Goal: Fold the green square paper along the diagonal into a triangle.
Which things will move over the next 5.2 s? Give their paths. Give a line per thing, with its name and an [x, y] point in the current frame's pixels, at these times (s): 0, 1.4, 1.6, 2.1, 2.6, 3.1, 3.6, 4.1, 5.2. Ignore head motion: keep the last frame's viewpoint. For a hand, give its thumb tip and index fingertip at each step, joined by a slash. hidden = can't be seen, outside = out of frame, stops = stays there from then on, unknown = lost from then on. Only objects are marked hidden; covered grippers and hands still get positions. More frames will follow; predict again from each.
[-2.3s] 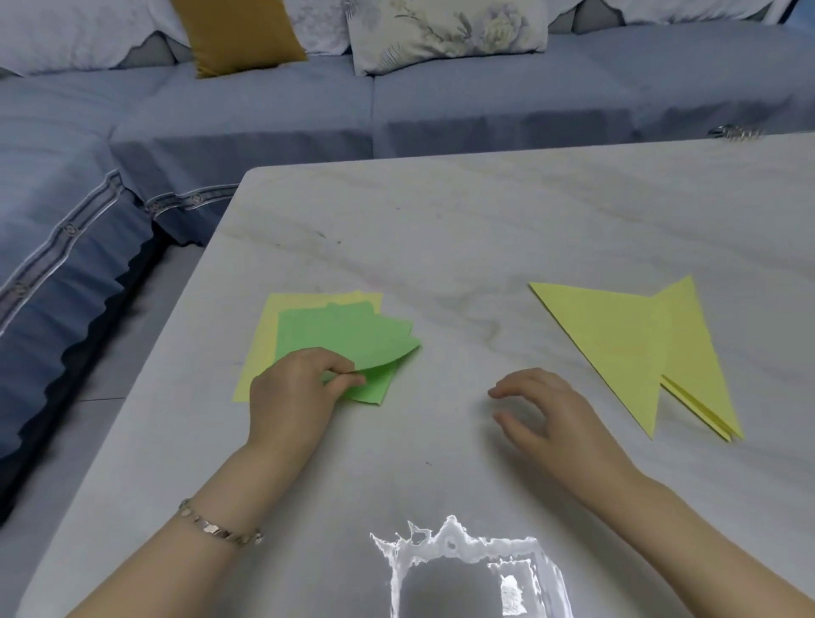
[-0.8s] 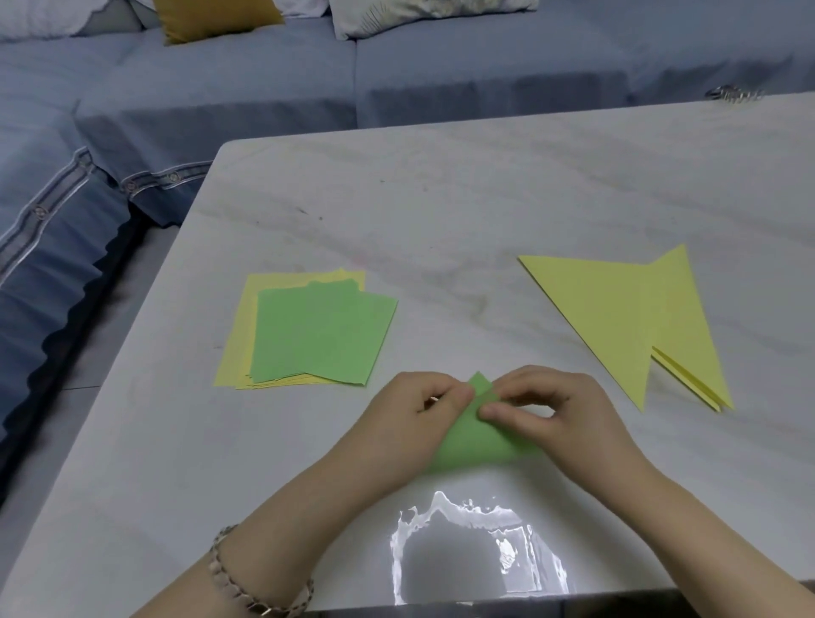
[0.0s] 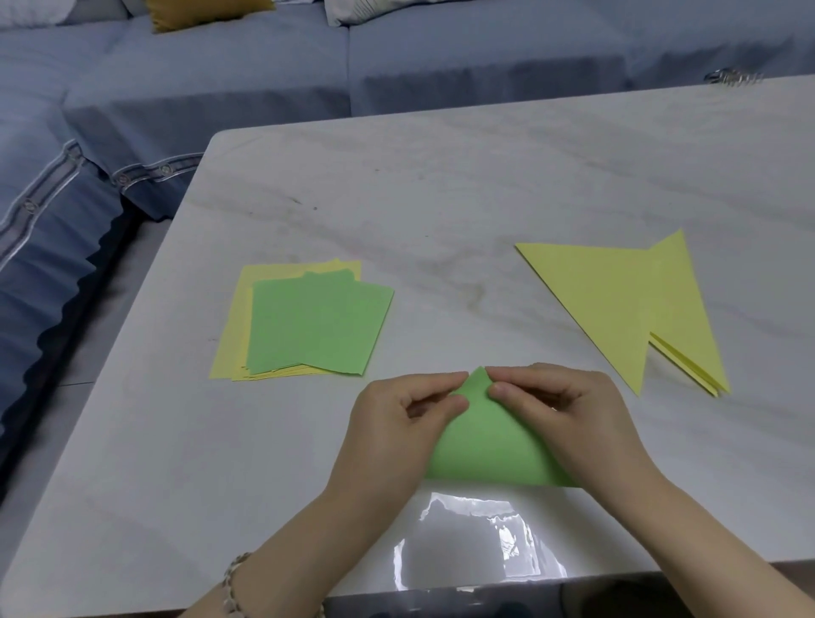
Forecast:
green paper sheet: [486, 440] [465, 401] [460, 403] [482, 393] [472, 401] [573, 312] [585, 339] stops
green paper sheet: [339, 326] [339, 326] [339, 326] [339, 326] [339, 326] [338, 317] [395, 329] [433, 391] [450, 390]
left hand: [467, 394]/[481, 375] [375, 450]/[416, 422] [349, 446]/[372, 440] [462, 436]/[444, 404] [464, 428]/[456, 372] [369, 359]/[347, 316] [361, 357]/[370, 353] [371, 320]/[377, 347] [447, 367]/[449, 338]
right hand: [482, 387]/[479, 378] [485, 373]/[479, 363] [484, 377]/[480, 363] [479, 454]/[470, 426] [491, 415]/[520, 365] [550, 341]/[567, 342] [479, 363]/[497, 295] [481, 386]/[452, 384] [452, 375]/[459, 386]

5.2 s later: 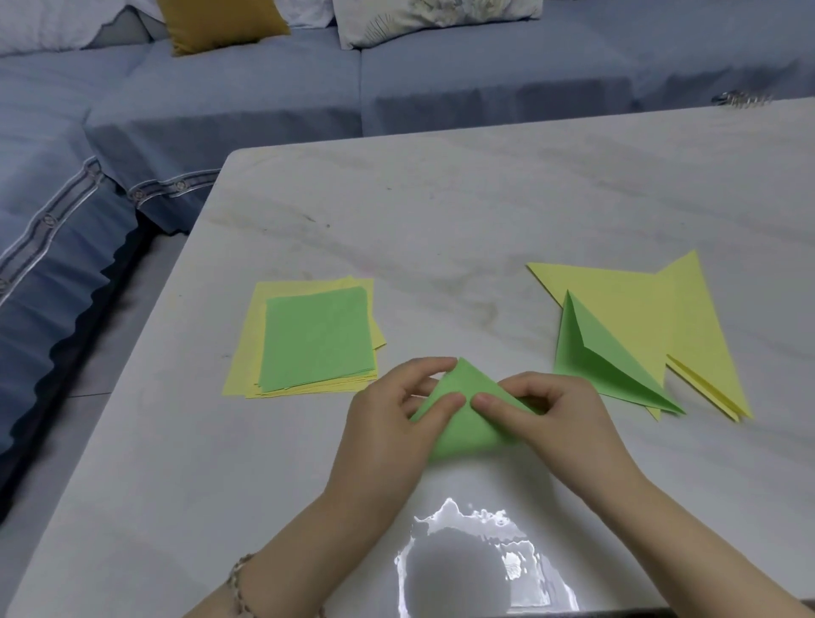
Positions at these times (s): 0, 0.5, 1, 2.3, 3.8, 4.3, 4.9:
green paper sheet: [469, 414] [476, 438] [463, 441] [470, 416] [438, 443] [462, 412] [566, 269]
left hand: [463, 389]/[467, 361] [466, 402]/[469, 373] [463, 403]/[467, 397] [441, 383]/[446, 368] [359, 372]/[337, 325] [348, 370]/[345, 339] [350, 378]/[344, 338]
right hand: [468, 397]/[475, 409] [473, 396]/[476, 382] [469, 395]/[467, 383] [538, 430]/[541, 416] [476, 420]/[484, 417] [485, 398]/[487, 383] [590, 309]/[598, 300]

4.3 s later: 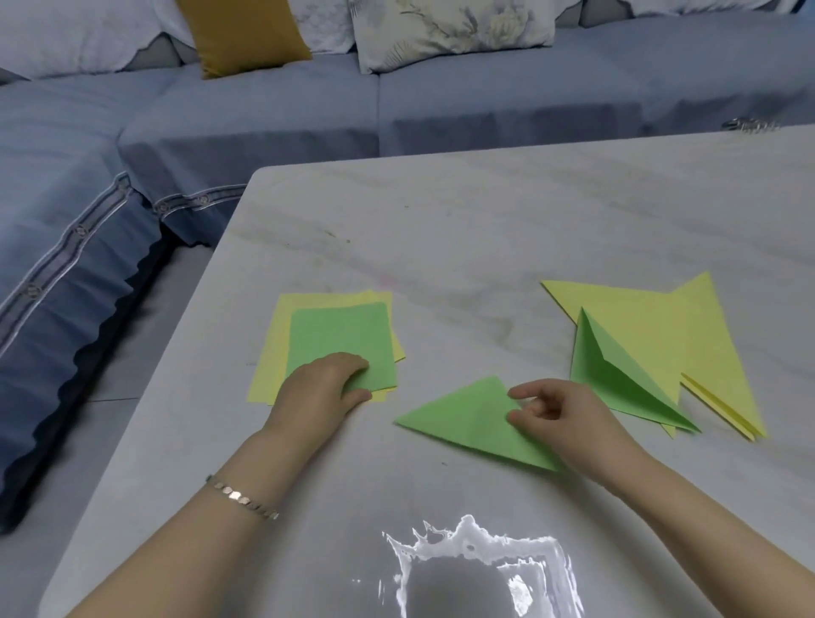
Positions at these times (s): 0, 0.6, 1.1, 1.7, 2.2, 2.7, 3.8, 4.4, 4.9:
green paper sheet: [481, 423] [584, 288] [632, 330] stops
green paper sheet: [340, 338] [342, 341] [394, 347] [499, 426] [511, 434] [510, 450] [502, 444] stops
green paper sheet: hidden hidden hidden [399, 346] [403, 365] stops
left hand: [368, 381]/[364, 350] [370, 389]/[364, 350] [385, 381]/[376, 382] [434, 358]/[429, 364] [491, 389]/[507, 397] [498, 402]/[499, 388] [491, 421]/[491, 388] [440, 488]/[478, 471] [449, 461]/[465, 435]
right hand: [502, 411]/[504, 396] [606, 327]/[614, 318] [559, 380]/[554, 357] [545, 425]/[515, 423] [507, 414]/[519, 421] [504, 409]/[509, 394] [504, 400]/[500, 404] stops

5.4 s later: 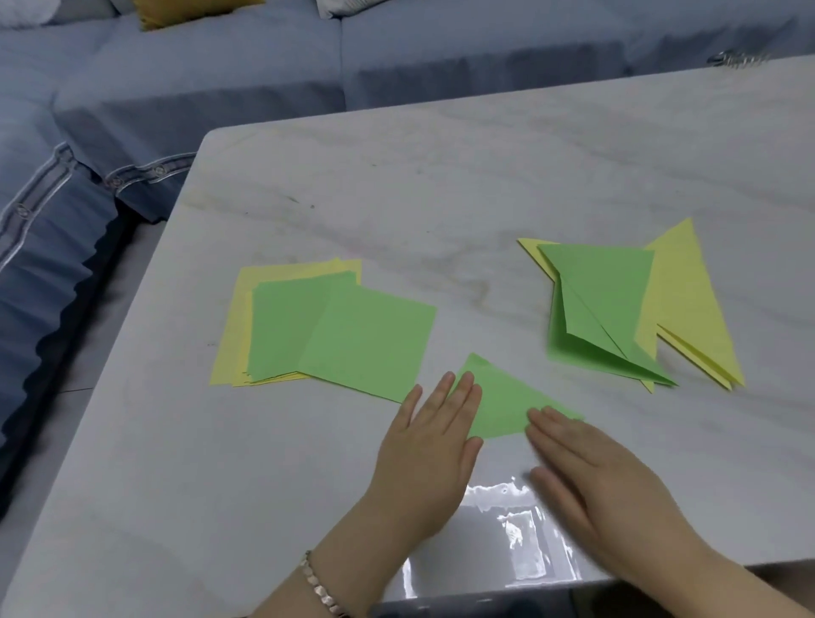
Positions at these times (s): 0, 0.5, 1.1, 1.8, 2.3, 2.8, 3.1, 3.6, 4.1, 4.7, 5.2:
green paper sheet: [502, 401] [478, 401] [572, 279] [635, 290] stops
green paper sheet: [368, 342] [368, 342] [373, 332] [422, 408] [474, 419] [470, 450] [478, 455] [477, 454] [479, 430] [467, 405] [461, 396]
left hand: [470, 420]/[465, 399] [423, 404]/[423, 360] [346, 343]/[336, 329] [414, 375]/[406, 357] [454, 409]/[463, 417] [482, 391]/[482, 403] [473, 389]/[487, 403] [476, 397]/[475, 384] [479, 384]/[474, 360] [442, 380]/[422, 395] [465, 448]/[460, 441]
right hand: [525, 464]/[524, 437] [483, 419]/[510, 352] [594, 279]/[613, 263] [470, 429]/[454, 429] [480, 380]/[481, 393] [477, 404]/[478, 408] [478, 399]/[480, 399] [472, 394]/[474, 378] [480, 373]/[481, 358] [479, 359]/[470, 348] [475, 367]/[469, 354]

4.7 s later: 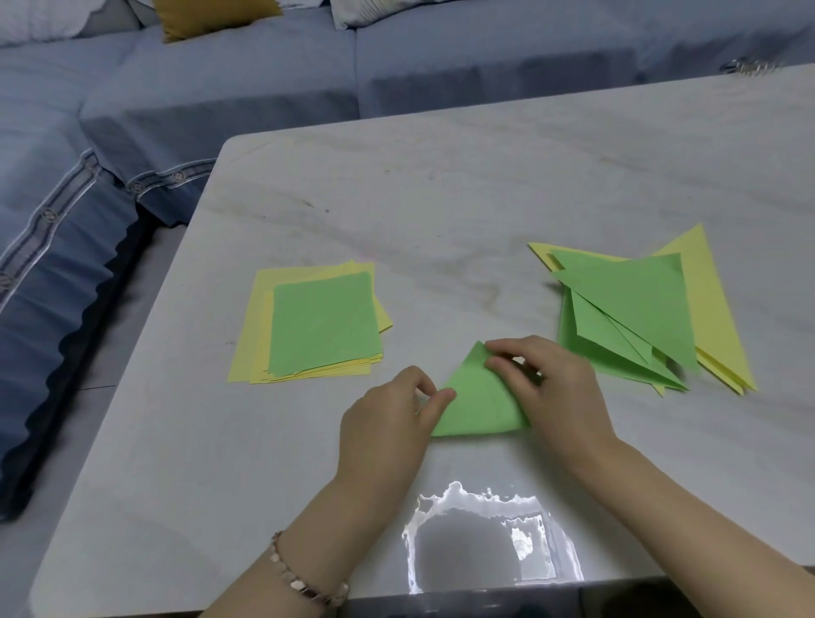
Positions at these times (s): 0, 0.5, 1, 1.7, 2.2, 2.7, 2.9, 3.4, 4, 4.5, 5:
green paper sheet: [479, 401] [473, 395] [470, 401] [500, 394] [513, 399] [494, 398] [490, 390] [630, 290] [640, 299] stops
green paper sheet: [323, 322] [323, 322] [323, 322] [323, 322] [323, 322] [323, 322] [323, 322] [322, 306] [383, 320] [453, 412] [475, 416]
left hand: [454, 379]/[434, 393] [476, 447]/[470, 441] [413, 398]/[409, 399] [468, 409]/[469, 371] [469, 407]/[471, 370] [468, 411]/[462, 357] [467, 405]/[461, 349] [373, 345]/[338, 304] [353, 331]/[352, 340] [402, 344]/[391, 346] [454, 382]/[465, 401]
right hand: [490, 359]/[481, 349] [486, 368]/[479, 355] [487, 366]/[481, 356] [522, 450]/[525, 420] [603, 422]/[597, 431] [495, 414]/[517, 376] [496, 395]/[502, 349] [624, 347]/[631, 317] [490, 380]/[477, 336] [512, 409]/[488, 407] [488, 387]/[492, 395]

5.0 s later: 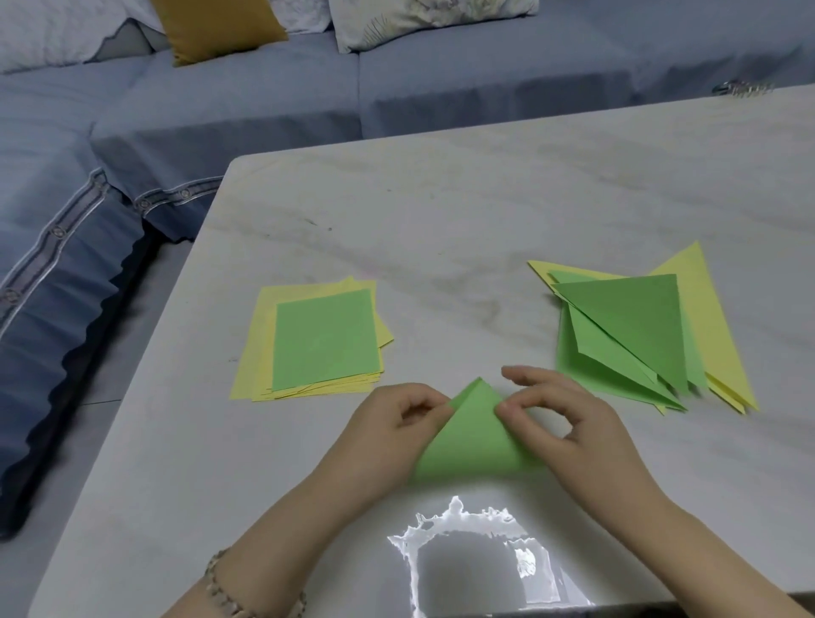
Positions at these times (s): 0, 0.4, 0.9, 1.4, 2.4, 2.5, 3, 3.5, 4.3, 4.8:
green paper sheet: [475, 437] [482, 448] [482, 453] [469, 413] [461, 418] [460, 423] [469, 421] [500, 406] [488, 408] [611, 300]
left hand: [455, 402]/[465, 420] [476, 407]/[479, 384] [471, 411]/[480, 387] [462, 393]/[459, 357] [443, 495]/[444, 448] [424, 491]/[426, 454] [444, 417]/[447, 392] [467, 428]/[463, 388] [470, 430]/[458, 383] [365, 372]/[333, 316]
right hand: [488, 407]/[492, 415] [490, 405]/[497, 394] [487, 410]/[487, 399] [473, 368]/[476, 373] [477, 377]/[486, 383] [477, 377]/[486, 383] [477, 377]/[486, 386] [490, 466]/[495, 440] [482, 422]/[512, 373] [605, 314]/[659, 269]

